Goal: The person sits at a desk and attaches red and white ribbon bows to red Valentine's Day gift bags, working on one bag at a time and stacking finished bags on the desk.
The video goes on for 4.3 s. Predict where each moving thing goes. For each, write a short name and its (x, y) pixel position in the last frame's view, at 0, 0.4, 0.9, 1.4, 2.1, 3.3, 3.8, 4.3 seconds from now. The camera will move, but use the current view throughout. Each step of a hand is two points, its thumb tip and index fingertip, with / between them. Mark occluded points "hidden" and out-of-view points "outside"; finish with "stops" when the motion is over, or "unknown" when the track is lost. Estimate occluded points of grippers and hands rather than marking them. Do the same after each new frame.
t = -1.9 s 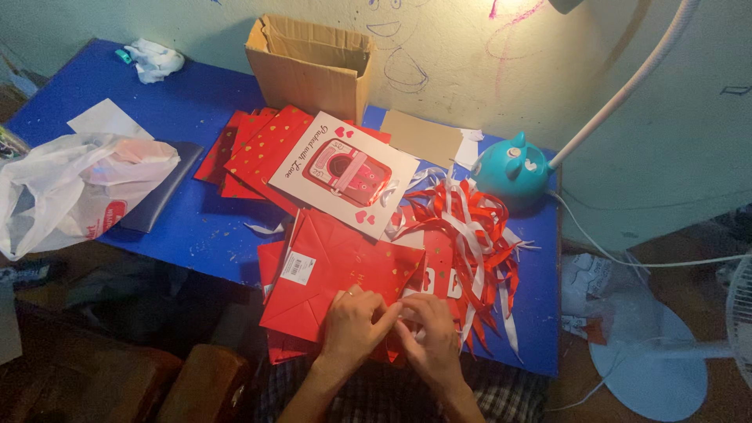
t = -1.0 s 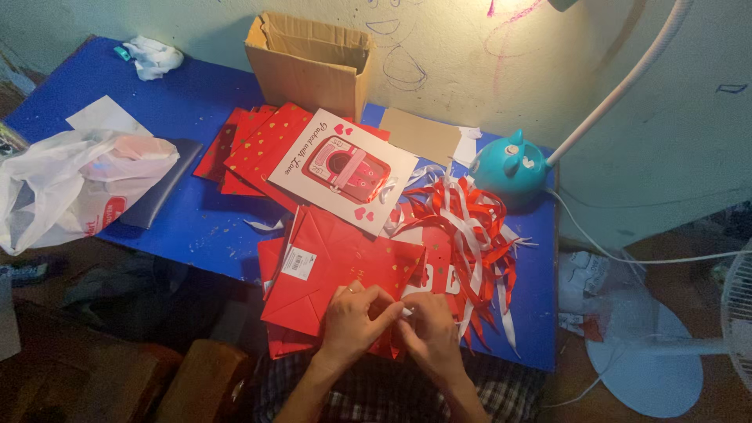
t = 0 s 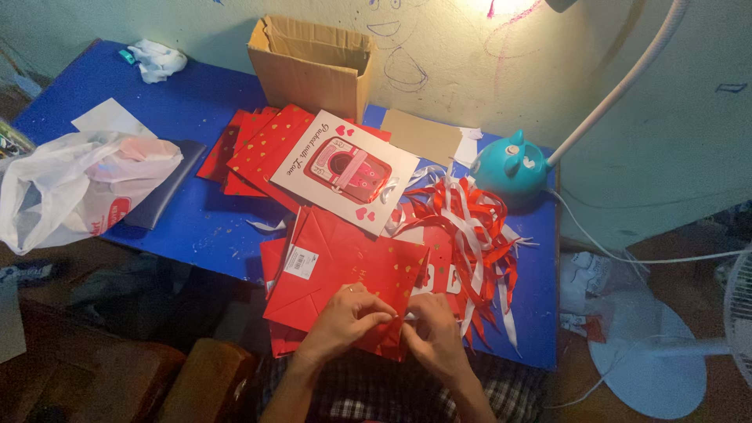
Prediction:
red gift bag with gold hearts: (344, 278) (344, 278) (345, 278) (345, 277) (351, 279) (296, 255) stops
white camera-print gift bag: (345, 173) (345, 173) (345, 173) (345, 173) (345, 173) (345, 173) (344, 165) (357, 152)
white ribbon handle: (409, 316) (411, 317) (413, 319) (423, 327) (439, 338) hidden hidden hidden
left hand: (387, 320)/(390, 314) (393, 317)/(386, 314) (396, 317)/(391, 312) (413, 331)/(387, 318) (400, 316)/(389, 316) (393, 304)/(388, 277) (383, 288)/(372, 253) (385, 289)/(368, 255)
right hand: (404, 326)/(403, 308) (406, 325)/(408, 309) (409, 329)/(411, 312) (409, 329)/(413, 316) (450, 308)/(451, 310) (399, 319)/(428, 273) (385, 236)/(391, 207) (419, 193)/(409, 179)

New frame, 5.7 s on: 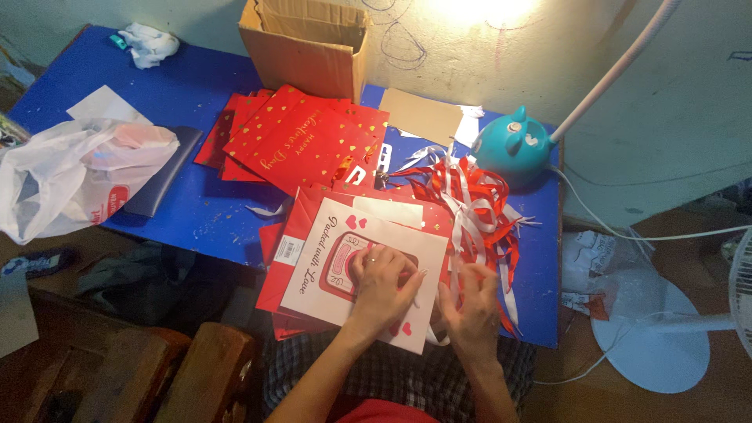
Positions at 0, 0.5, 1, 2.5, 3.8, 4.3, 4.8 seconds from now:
white ribbon handle: hidden (419, 276) (420, 276) (408, 295) (398, 290) (388, 289) (388, 286)
pile of red and white ribbons: (474, 211) (467, 201) (463, 185) (473, 200) stops
left hand: (424, 276)/(412, 274) (420, 280)/(410, 277) (426, 280)/(416, 272) (417, 295)/(414, 287) (409, 282)/(405, 283) (400, 283)/(401, 286) (397, 275)/(399, 278)
right hand: (442, 289)/(458, 265) (483, 225)/(479, 220) (473, 213)/(478, 199) (433, 303)/(423, 298) (432, 305)/(426, 301) (433, 314)/(433, 318) (431, 310)/(429, 310)

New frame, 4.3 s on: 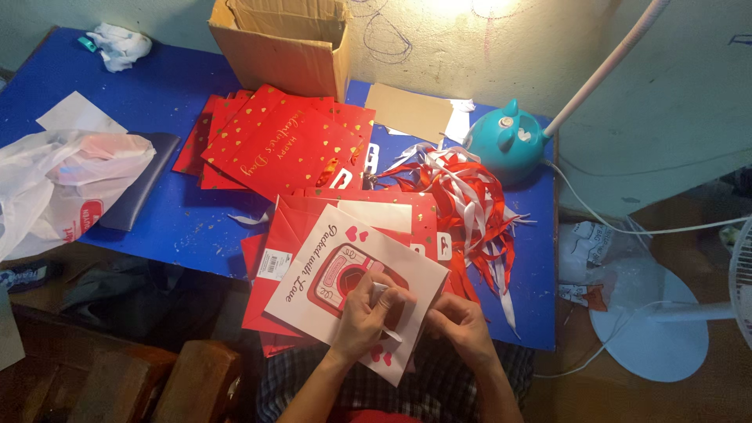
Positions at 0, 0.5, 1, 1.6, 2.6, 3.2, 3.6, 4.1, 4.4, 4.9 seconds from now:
white camera-print gift bag: (357, 293) (353, 292) (353, 292) (354, 292) (358, 290) (359, 287) (367, 283) (360, 264) stops
white ribbon handle: (381, 294) (381, 290) (398, 309) (396, 301) (402, 305) (382, 291) (375, 314) (328, 259) (328, 269) (329, 268)
left hand: (393, 288)/(394, 290) (390, 279)/(392, 281) (413, 310)/(414, 289) (416, 301)/(409, 285) (414, 299)/(415, 293) (388, 277)/(391, 274) (377, 296)/(365, 262) (401, 298)/(396, 291) (427, 316)/(401, 295) (427, 308)/(396, 300)
right hand: (429, 315)/(429, 319) (427, 311)/(425, 311) (426, 307)/(419, 296) (428, 305)/(423, 305) (431, 301)/(422, 292) (431, 296)/(425, 292) (442, 289)/(433, 280) (429, 298)/(417, 289) (429, 310)/(417, 291) (421, 311)/(415, 302)

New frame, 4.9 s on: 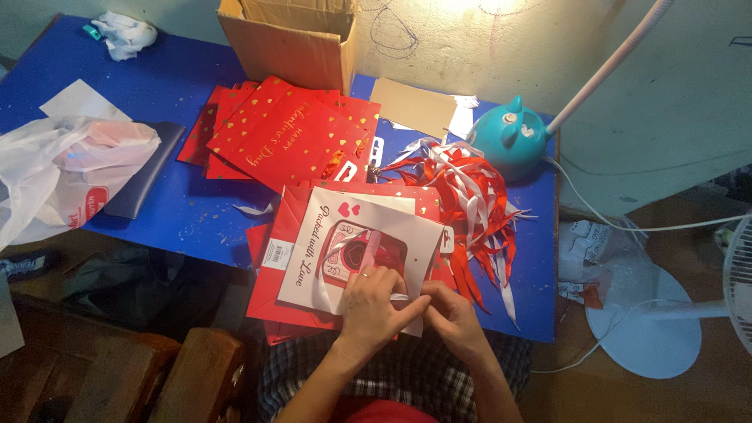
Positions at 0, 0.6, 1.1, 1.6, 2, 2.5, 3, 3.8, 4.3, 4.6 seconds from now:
white ribbon handle: (331, 261) (327, 279) (331, 278) (341, 268) (349, 264) (426, 295) (430, 284) (434, 278) (436, 282) (430, 291)
left hand: (428, 301)/(397, 293) (426, 294)/(404, 289) (422, 294)/(402, 295) (420, 294)/(400, 297) (423, 294)/(400, 296) (424, 294)/(402, 294) (424, 293)/(401, 295) (425, 294)/(397, 290) (412, 298)/(406, 292) (406, 302)/(409, 294)

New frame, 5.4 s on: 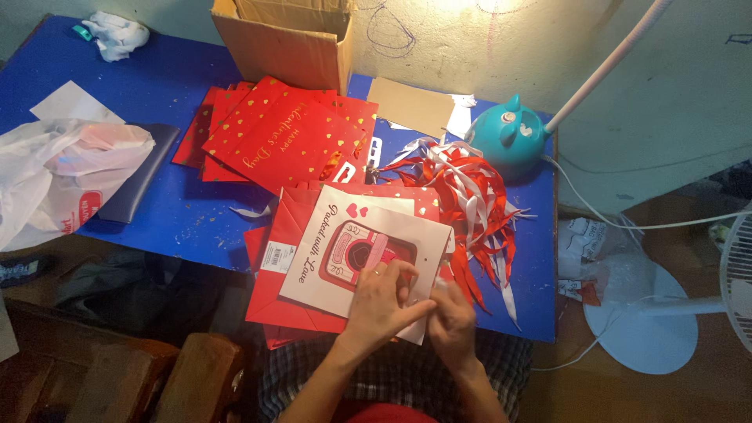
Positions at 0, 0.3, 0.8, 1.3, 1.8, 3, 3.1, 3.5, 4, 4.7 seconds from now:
white camera-print gift bag: (365, 262) (364, 262) (354, 257) (408, 274) (351, 275) (358, 276) (357, 275) (354, 277) stops
white ribbon handle: (438, 286) (486, 224) hidden hidden hidden hidden hidden hidden hidden hidden
white ribbon handle: hidden hidden (421, 309) (496, 307) (434, 296) (426, 235) (426, 235) (406, 286) (389, 292) (385, 281)
left hand: (429, 307)/(414, 277) (419, 301)/(409, 267) (390, 278)/(386, 256) (403, 367)/(406, 362) (414, 282)/(401, 266) (410, 281)/(408, 275) (425, 286)/(412, 271) (414, 282)/(408, 281) (381, 263)/(383, 264) (395, 265)/(394, 266)
right hand: (432, 303)/(422, 289) (487, 231)/(485, 219) (439, 275)/(424, 261) (466, 268)/(471, 268) (420, 288)/(409, 292) (441, 290)/(439, 282) (454, 287)/(453, 277) (451, 291)/(453, 269) (432, 291)/(443, 275) (429, 292)/(427, 287)

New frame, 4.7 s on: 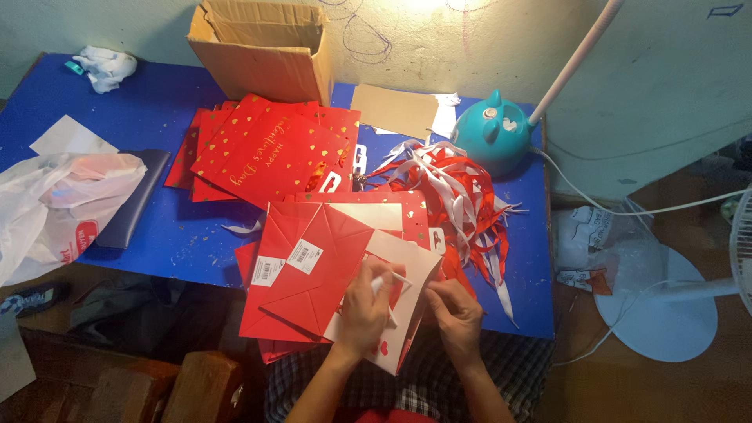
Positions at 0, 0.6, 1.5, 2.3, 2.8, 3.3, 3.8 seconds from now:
white ribbon handle: (382, 287) (391, 289) (388, 292) (363, 271) (366, 284) stops
left hand: (390, 270)/(390, 271) (407, 281)/(401, 278) (408, 286)/(404, 276) (397, 314)/(390, 296) (405, 321)/(397, 320) stops
right hand: (429, 294)/(426, 289) (424, 295)/(423, 291) (429, 287)/(425, 281) (431, 291)/(426, 282) (408, 336)/(415, 316) (406, 330)/(416, 309) (418, 334)/(422, 317)

